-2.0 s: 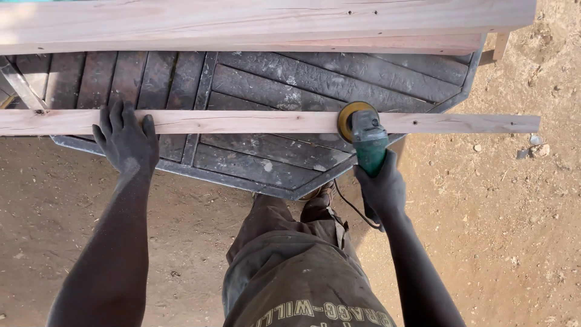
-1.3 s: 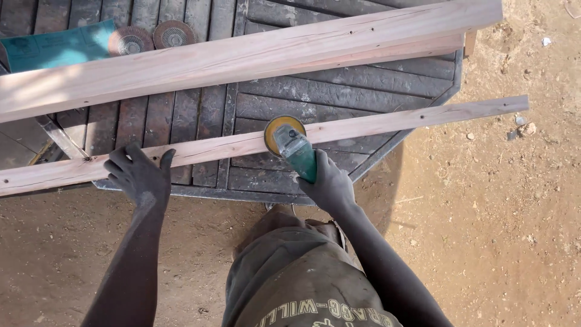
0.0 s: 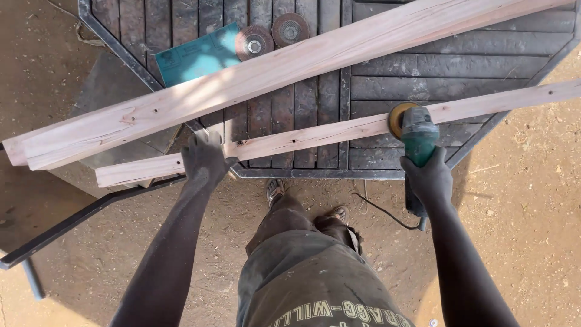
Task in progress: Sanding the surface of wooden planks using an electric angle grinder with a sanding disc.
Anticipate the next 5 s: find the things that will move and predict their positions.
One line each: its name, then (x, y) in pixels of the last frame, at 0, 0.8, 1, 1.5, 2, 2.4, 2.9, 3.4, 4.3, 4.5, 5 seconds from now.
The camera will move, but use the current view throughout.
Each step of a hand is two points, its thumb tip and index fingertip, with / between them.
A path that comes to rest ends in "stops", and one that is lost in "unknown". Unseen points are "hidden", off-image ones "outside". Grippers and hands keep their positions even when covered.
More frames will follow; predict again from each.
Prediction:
green angle grinder with yellow sanding disc: (418, 147) (331, 163) (384, 166) (327, 204) (338, 211) (241, 240) (266, 242) (225, 259) (202, 255) (250, 237) (314, 232)
long narrow wooden plank: (350, 130) (332, 138) (347, 149) (392, 162) (375, 178) (338, 189) (333, 185) (322, 187) (327, 181) (338, 180) (346, 166)
left hand: (228, 146)/(214, 144) (199, 201)/(173, 176) (217, 210)/(195, 189) (255, 218)/(237, 202) (179, 217)/(192, 217) (160, 221)/(192, 216) (159, 221)/(192, 213) (154, 223)/(191, 213) (153, 223)/(191, 214) (173, 215)/(195, 214) (186, 216)/(204, 223)
right hand: (400, 161)/(429, 154) (322, 183)/(346, 168) (365, 179)/(393, 173) (327, 227)/(342, 204) (328, 230)/(351, 214) (244, 262)/(260, 237) (254, 260)/(278, 245) (220, 283)/(240, 257) (207, 278)/(219, 250) (244, 258)/(265, 239) (293, 246)/(326, 237)

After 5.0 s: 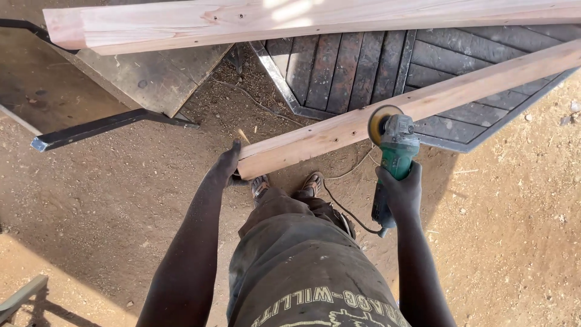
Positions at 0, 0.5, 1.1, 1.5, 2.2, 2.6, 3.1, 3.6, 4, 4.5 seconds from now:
green angle grinder with yellow sanding disc: (396, 158) (382, 145) (296, 131) (323, 127) (253, 132) (254, 134) (261, 138) (263, 145) (312, 146) (271, 149)
long narrow wooden plank: (449, 94) (416, 81) (416, 81) (416, 81) (382, 81) (379, 83) (375, 83) (376, 84) stops
left hand: (238, 141)/(248, 156) (211, 134)/(231, 143) (287, 146)/(313, 159) (265, 143)/(277, 160) (193, 121)/(232, 117) (190, 121)/(234, 118) (189, 118)/(235, 120) (189, 119)/(236, 120) (193, 114)/(236, 122) (191, 120)/(237, 124)
right hand: (376, 167)/(402, 166) (362, 154)/(383, 149) (292, 152)/(312, 131) (308, 148)/(331, 138) (253, 157)/(272, 138) (250, 156)/(270, 139) (257, 162)/(275, 143) (261, 168)/(278, 147) (300, 166)/(322, 152) (271, 172)/(289, 152)

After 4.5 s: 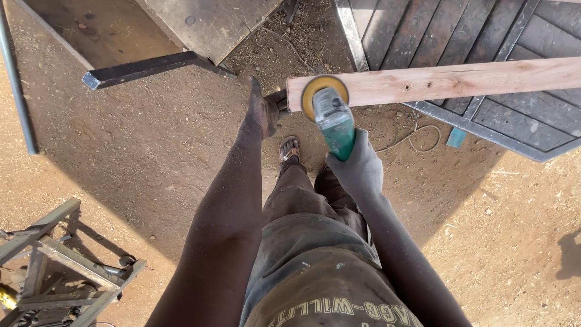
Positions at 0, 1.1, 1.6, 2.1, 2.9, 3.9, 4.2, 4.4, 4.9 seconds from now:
green angle grinder with yellow sanding disc: (337, 129) (327, 117) (453, 125) (325, 126) (420, 130) (455, 127) (415, 130) (462, 134) (537, 122)
long narrow wooden plank: (495, 78) (494, 81) (497, 84) (507, 80) (513, 84) (558, 84) (544, 83) (518, 85) (532, 83)
left hand: (247, 77)/(294, 89) (252, 80)/(294, 98) (257, 81)/(293, 98) (250, 85)/(294, 99) (288, 79)/(291, 91) (285, 76)/(279, 85) (285, 78)/(280, 87) (283, 74)/(278, 79) (284, 73)/(282, 73)
right hand: (332, 155)/(356, 135) (328, 147)/(349, 125) (426, 133)/(456, 133) (328, 155)/(348, 127) (400, 147)/(429, 140) (440, 149)/(464, 141) (411, 155)/(433, 139) (449, 155)/(475, 141) (510, 131)/(534, 134)

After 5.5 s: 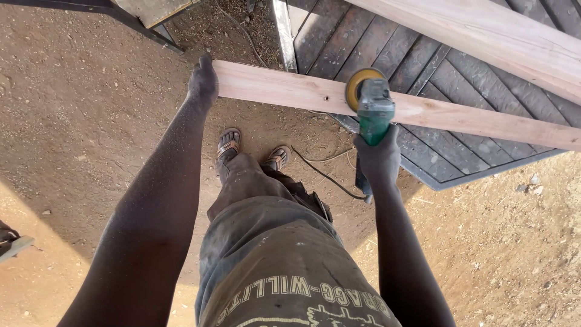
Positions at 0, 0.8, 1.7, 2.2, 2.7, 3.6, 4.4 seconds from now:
green angle grinder with yellow sanding disc: (374, 123) (330, 125) (295, 136) (234, 120) (238, 131) (432, 161) (439, 159)
long narrow wooden plank: (410, 110) (417, 118) (400, 120) (396, 118) (397, 115) (433, 123) (449, 122)
left hand: (203, 53)/(210, 59) (199, 71)/(220, 81) (163, 73)/(217, 98) (165, 79)/(219, 99) (160, 80)/(215, 101) (219, 81)/(208, 90) (350, 67)/(335, 67)
right hand: (354, 136)/(380, 134) (317, 148)/(341, 137) (276, 153)/(305, 147) (227, 148)/(254, 128) (233, 160)/(260, 138) (416, 171)/(436, 169) (429, 176)/(447, 165)

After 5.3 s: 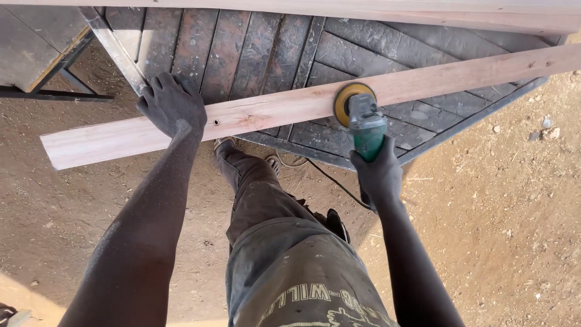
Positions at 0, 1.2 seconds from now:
green angle grinder with yellow sanding disc: (367, 134) (382, 120)
right hand: (353, 156)/(377, 143) (360, 132)/(389, 127)

